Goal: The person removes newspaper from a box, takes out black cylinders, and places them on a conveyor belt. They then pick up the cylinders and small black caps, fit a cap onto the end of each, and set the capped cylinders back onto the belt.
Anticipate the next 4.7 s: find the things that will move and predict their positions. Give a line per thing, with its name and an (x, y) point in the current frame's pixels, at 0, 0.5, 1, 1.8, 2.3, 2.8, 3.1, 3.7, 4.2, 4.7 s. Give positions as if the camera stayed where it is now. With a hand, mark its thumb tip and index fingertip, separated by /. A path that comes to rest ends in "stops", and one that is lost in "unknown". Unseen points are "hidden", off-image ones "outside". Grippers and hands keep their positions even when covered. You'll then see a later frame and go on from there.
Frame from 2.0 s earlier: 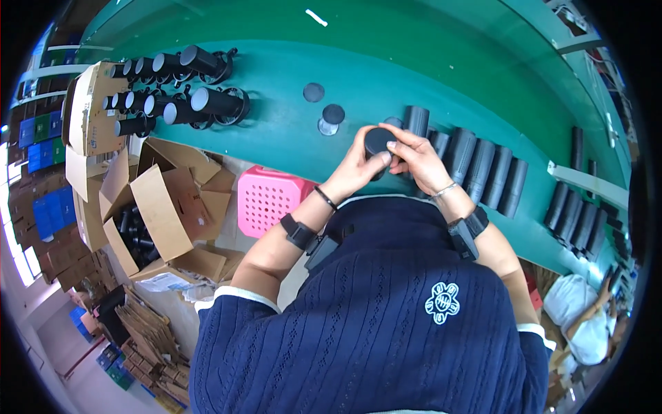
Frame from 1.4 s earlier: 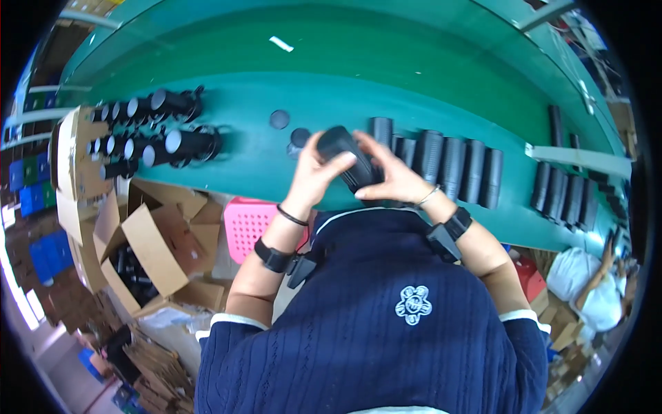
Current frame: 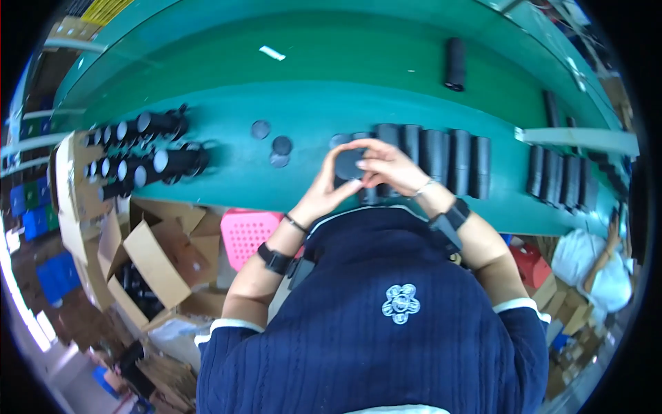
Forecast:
black cylinder: (455, 64) (455, 64) (455, 64) (455, 64) (455, 64) (486, 55) (456, 72) stops
black cylinder: (350, 166) (340, 170) (328, 160) (479, 58) (498, 63) (495, 79) stops
black cylinder: (367, 171) (367, 171) (367, 171) (367, 171) (367, 171) (381, 156) (353, 168) (334, 186) (323, 181) (319, 178)
left hand: (358, 181)/(347, 146) (333, 164)/(329, 147) (294, 131)/(323, 133) (336, 149)/(337, 145) (323, 150)/(326, 148) (356, 153)/(343, 134) (355, 158)/(330, 139) (350, 183)/(345, 163) (312, 150)/(337, 149) (298, 140)/(328, 141)
right hand: (360, 160)/(351, 148) (335, 151)/(328, 151) (352, 196)/(339, 146) (457, 88)/(477, 65) (468, 75)/(487, 70) (448, 80)/(448, 69) (410, 110)/(407, 96) (358, 171)/(343, 161) (348, 152)/(336, 150) (346, 152)/(338, 143)

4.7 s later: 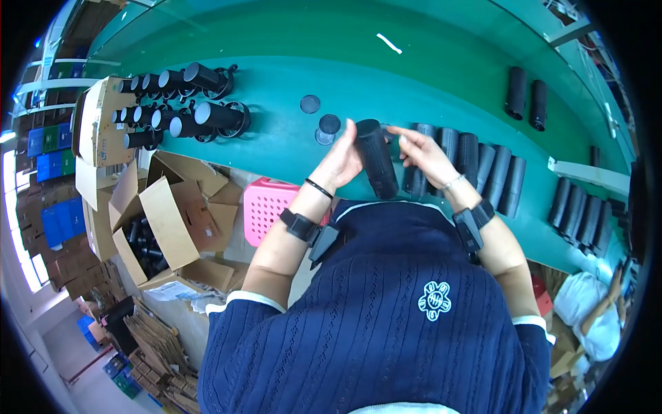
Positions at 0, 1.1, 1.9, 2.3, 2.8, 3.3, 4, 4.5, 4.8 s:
black cylinder: (376, 158) (531, 97) stops
black cylinder: (419, 160) (402, 162) (382, 167) (374, 167) (484, 89) (483, 71) (503, 81) stops
black cylinder: (446, 151) (446, 151) (446, 151) (446, 151) (441, 159) (436, 154) (414, 155) (426, 34) (436, 42)
left hand: (353, 120)/(380, 128) (404, 177)/(406, 142) (380, 159)/(385, 142) (381, 153)/(384, 143) (447, 132)/(425, 116) (422, 171)/(427, 138) (398, 151)/(410, 146) (345, 122)/(360, 124) (338, 127)/(349, 125)
right hand: (398, 141)/(389, 132) (417, 134)/(408, 136) (400, 149)/(392, 140) (390, 147)/(379, 138) (473, 109)/(490, 93) (458, 101)/(460, 95) (422, 185)/(424, 151) (411, 64)/(432, 41) (441, 80)/(455, 65)

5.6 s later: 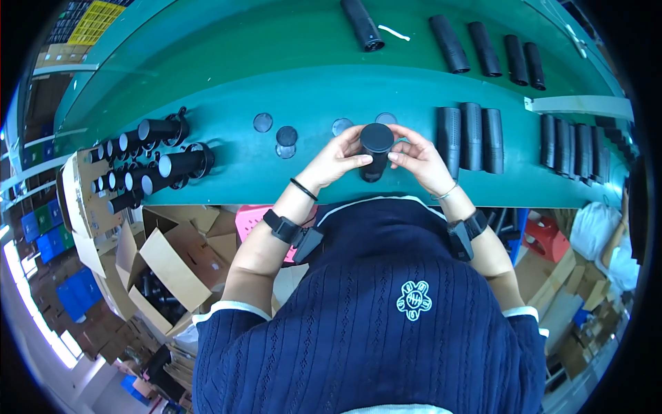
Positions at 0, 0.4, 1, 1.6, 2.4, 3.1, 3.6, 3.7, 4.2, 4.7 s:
black cylinder: (374, 150) (351, 169) (333, 161) (313, 67) (330, 30) stops
black cylinder: (448, 142) (448, 142) (448, 142) (448, 142) (377, 117) (333, 165) (322, 161) (318, 157) (287, 54) (282, 29)
black cylinder: (471, 136) (471, 136) (471, 136) (471, 136) (471, 136) (471, 136) (471, 136) (471, 136) (471, 136) (455, 124)
left hand: (374, 164)/(375, 126) (369, 174)/(360, 137) (304, 133)/(325, 124) (307, 42)/(296, 43) (384, 117)/(372, 96) (338, 146)/(349, 136) (357, 197)/(359, 163) (356, 193)/(357, 159) (298, 45)/(279, 34) (294, 25)/(270, 14)
right hand: (392, 158)/(386, 128) (367, 161)/(355, 149) (366, 189)/(353, 142) (408, 142)/(415, 115) (389, 154)/(400, 111) (360, 133)/(345, 132) (372, 180)/(356, 166) (368, 176)/(354, 163) (428, 131)/(424, 126) (448, 148)/(468, 122)

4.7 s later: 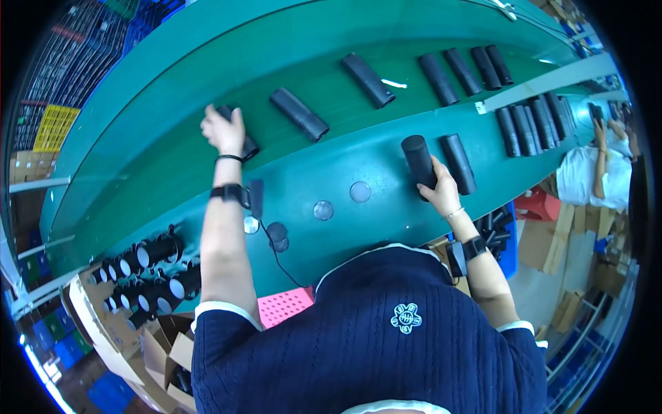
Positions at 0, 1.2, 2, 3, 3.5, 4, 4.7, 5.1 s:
black cylinder: (237, 132) (284, 119) stops
black cylinder: (420, 166) (342, 238) (342, 251) (332, 272) (328, 261) (238, 139) (224, 175) (224, 175)
black cylinder: (458, 164) (458, 164) (458, 164) (458, 164) (458, 164) (455, 161) (329, 230) (326, 241)
left hand: (244, 117)/(219, 111) (363, 242)/(338, 219) (369, 248)/(340, 222) (356, 263)/(335, 237) (354, 254)/(331, 229) (236, 122)/(212, 116) (345, 234)/(323, 202) (346, 245)/(322, 218)
right hand: (420, 186)/(431, 155) (348, 209)/(344, 211) (352, 220)/(343, 217) (351, 273)/(327, 246) (350, 243)/(331, 227) (452, 171)/(465, 148) (348, 231)/(339, 205) (338, 227)/(321, 217)

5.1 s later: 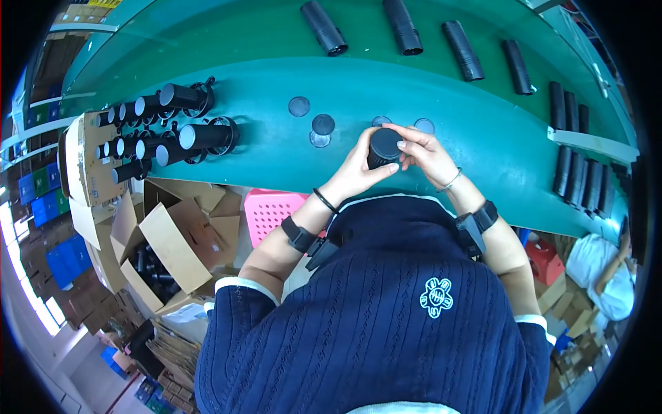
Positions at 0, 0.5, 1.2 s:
black cylinder: (384, 149) (379, 164) (350, 89)
left hand: (396, 168)/(384, 131) (402, 191)/(395, 152) (372, 101)/(348, 78)
right hand: (398, 145)/(384, 127) (410, 174)/(398, 155) (356, 142)/(371, 83)

